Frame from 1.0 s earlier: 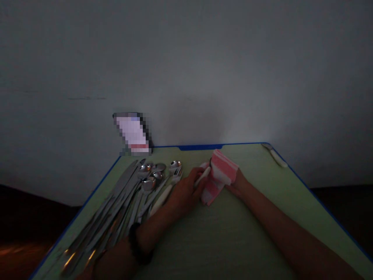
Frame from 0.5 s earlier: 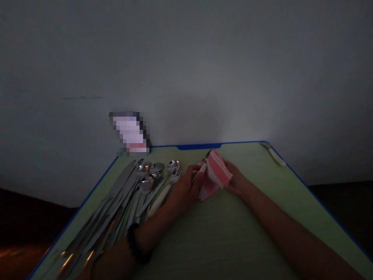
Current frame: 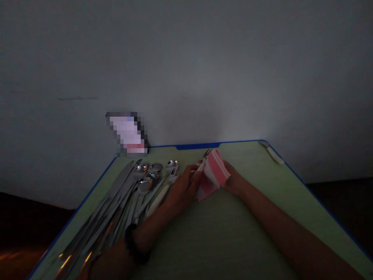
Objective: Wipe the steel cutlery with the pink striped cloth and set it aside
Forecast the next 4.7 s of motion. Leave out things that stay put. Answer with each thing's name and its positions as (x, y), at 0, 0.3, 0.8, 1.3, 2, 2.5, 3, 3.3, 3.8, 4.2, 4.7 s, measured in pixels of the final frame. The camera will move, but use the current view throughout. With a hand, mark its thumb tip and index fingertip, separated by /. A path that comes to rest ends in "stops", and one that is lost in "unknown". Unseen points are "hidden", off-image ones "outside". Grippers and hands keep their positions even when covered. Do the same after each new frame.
pink and white striped cloth: (213, 173) (212, 170) (214, 164) (218, 164) (215, 162) (205, 165) (207, 160) (211, 159) (207, 158) (207, 160) (213, 155)
steel fork with white handle: (200, 168) (199, 167) (200, 169) (201, 168) (201, 169) (202, 184) (204, 178) (206, 176) (204, 176) (204, 178) (207, 174)
left hand: (200, 172)/(202, 169) (199, 172)/(201, 169) (201, 174)/(202, 170) (201, 174)/(203, 169) (202, 175)/(205, 174) (207, 184)/(203, 192) (207, 182)/(206, 182) (207, 182)/(203, 186) (207, 181)/(204, 184) stops
right hand: (210, 168)/(206, 163) (212, 164)/(211, 161) (214, 160)/(213, 158) (218, 157)/(216, 152) (218, 154)/(210, 152) (209, 165)/(206, 163) (213, 161)/(209, 167) (215, 159)/(213, 160) (214, 159)/(212, 158) (211, 161)/(209, 160) (220, 152)/(212, 157)

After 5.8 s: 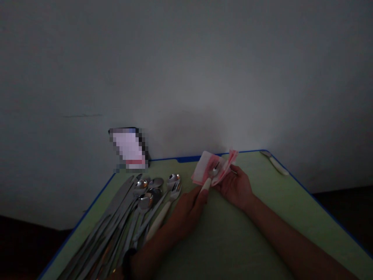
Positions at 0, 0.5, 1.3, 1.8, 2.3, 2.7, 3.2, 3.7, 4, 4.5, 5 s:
pink and white striped cloth: (217, 169) (207, 174) (210, 170) (215, 172) (209, 174) (206, 167) (210, 174) (213, 174) (208, 169) stops
steel fork with white handle: (207, 184) (204, 195) (210, 191) (206, 180) (211, 196) (205, 187) (210, 194) (211, 195) (204, 186) (207, 188) (209, 191)
left hand: (206, 192)/(207, 204) (209, 195)/(210, 204) (211, 202)/(211, 203) (207, 192)/(208, 193) (214, 201)/(214, 206) (208, 190)/(211, 194) (213, 200)/(212, 201) (215, 201)/(215, 202) (208, 190)/(211, 195) (210, 192)/(210, 203) (212, 198)/(212, 202)
right hand: (229, 165)/(219, 165) (213, 174)/(210, 170) (215, 170)/(210, 170) (223, 169)/(218, 168) (214, 172)/(210, 171) (224, 164)/(218, 164) (215, 170)/(212, 171) (215, 169)/(212, 170) (221, 165)/(217, 165) (222, 164)/(220, 166) (219, 167)/(216, 166)

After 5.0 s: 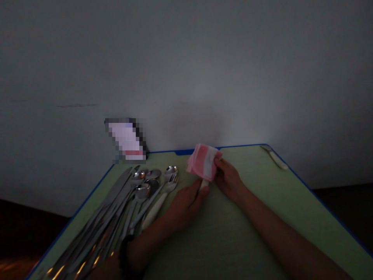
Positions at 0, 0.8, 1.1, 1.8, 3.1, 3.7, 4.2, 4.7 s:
pink and white striped cloth: (204, 162) (204, 162) (206, 161) (209, 159) (216, 154) (218, 154) (220, 154) (221, 152)
steel fork with white handle: (205, 183) (207, 185) (208, 181) (208, 181) (208, 174) (214, 175) (215, 174) (211, 170)
left hand: (207, 190)/(208, 194) (209, 192)/(209, 191) (209, 191)/(209, 194) (208, 189)/(205, 202) (204, 184)/(202, 198) (210, 194)/(212, 196) (208, 189)/(203, 188) (202, 180)/(202, 182)

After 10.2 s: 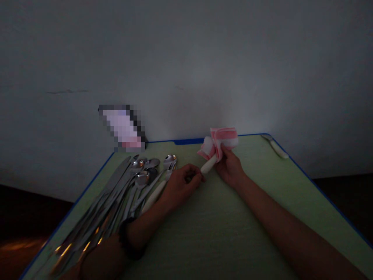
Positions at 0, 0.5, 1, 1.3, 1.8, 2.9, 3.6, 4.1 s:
pink and white striped cloth: (219, 142) (219, 142) (219, 142) (219, 141) (219, 142) (220, 142) (217, 142) (207, 147)
steel fork with white handle: (211, 162) (211, 162) (210, 162) (211, 162) (211, 162) (211, 162) (209, 163) (202, 169)
left hand: (201, 176)/(202, 177) (201, 176)/(201, 176) (201, 176)/(201, 177) (200, 176)/(201, 177) (200, 176)/(200, 177) (201, 176)/(201, 175) (205, 176)/(202, 173) (205, 175)/(202, 186)
right hand: (221, 145)/(220, 143) (221, 145)/(219, 143) (221, 145)/(219, 143) (221, 145)/(219, 143) (221, 145)/(219, 142) (222, 144)/(221, 143) (220, 144)/(219, 144) (210, 152)/(208, 148)

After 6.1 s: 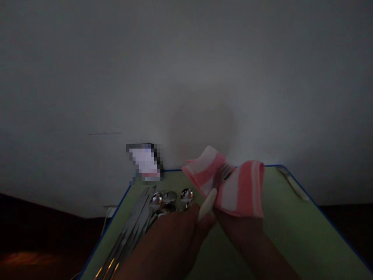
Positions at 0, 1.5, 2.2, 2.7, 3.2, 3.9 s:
pink and white striped cloth: (229, 183) (227, 208) (225, 176) (211, 177) (213, 186) (202, 209)
steel fork with white handle: (210, 200) (201, 210) (201, 195) (202, 201) hidden hidden
left hand: (209, 218)/(208, 219) (201, 218)/(205, 222) (194, 212)/(198, 215) (199, 215)/(199, 218) (179, 193)/(183, 198) (189, 193)/(193, 195)
right hand: (213, 196)/(219, 183) (231, 201)/(229, 211) (233, 172)/(234, 183) (217, 173)/(215, 180) (210, 181)/(207, 180) (197, 210)/(197, 210)

